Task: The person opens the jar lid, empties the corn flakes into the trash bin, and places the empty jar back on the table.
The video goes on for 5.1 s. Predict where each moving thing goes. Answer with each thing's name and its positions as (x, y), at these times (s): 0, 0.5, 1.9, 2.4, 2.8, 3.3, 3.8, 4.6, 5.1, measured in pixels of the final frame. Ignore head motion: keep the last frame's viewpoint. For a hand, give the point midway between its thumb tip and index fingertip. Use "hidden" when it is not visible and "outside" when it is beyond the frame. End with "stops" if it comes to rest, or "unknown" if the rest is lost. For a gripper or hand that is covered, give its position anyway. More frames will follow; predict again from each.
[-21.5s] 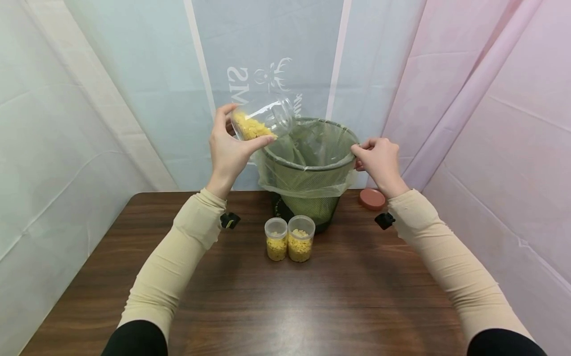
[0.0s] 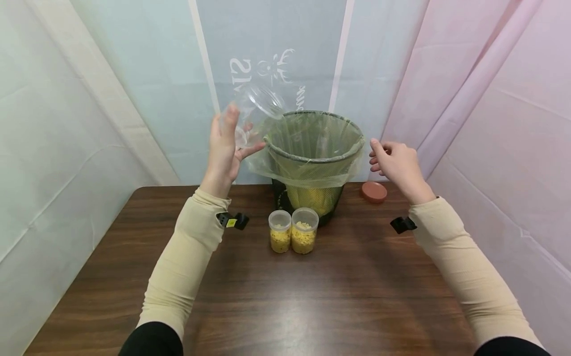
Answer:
clear plastic jar: (254, 115) (248, 122) (233, 158) (228, 166) (226, 173) (226, 181) (223, 189) (213, 190) (209, 191)
left hand: (237, 104) (242, 123) (236, 157) (231, 165) (231, 172) (228, 180) (225, 188) (214, 189) (208, 189)
right hand: (377, 148) (378, 152) (371, 179) (365, 190) (365, 199) (369, 205) (371, 209) unknown

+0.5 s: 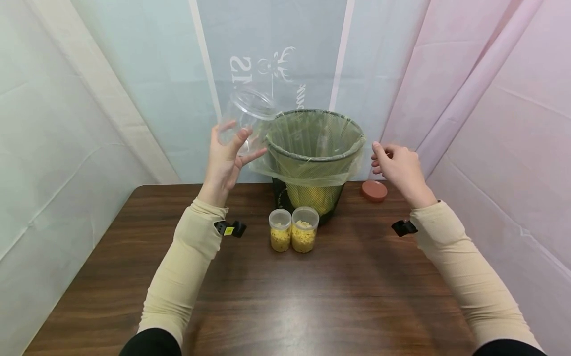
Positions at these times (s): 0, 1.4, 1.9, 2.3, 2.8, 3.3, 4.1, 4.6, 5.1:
clear plastic jar: (248, 121) (234, 157) (229, 165) (227, 171) (227, 179) (223, 188) (213, 189) (209, 189) (205, 189)
left hand: (243, 121) (236, 155) (231, 164) (231, 171) (229, 179) (225, 187) (214, 188) (208, 188) (204, 188)
right hand: (379, 151) (372, 178) (365, 189) (365, 198) (370, 204) (371, 208) unknown

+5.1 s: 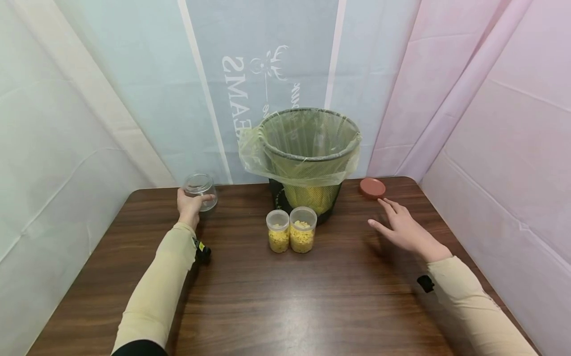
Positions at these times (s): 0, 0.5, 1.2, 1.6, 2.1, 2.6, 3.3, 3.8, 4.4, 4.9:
left hand: (200, 190) (197, 188) (194, 187) (188, 193) (186, 195) (194, 200) (220, 205) (234, 210) (244, 212) (244, 211)

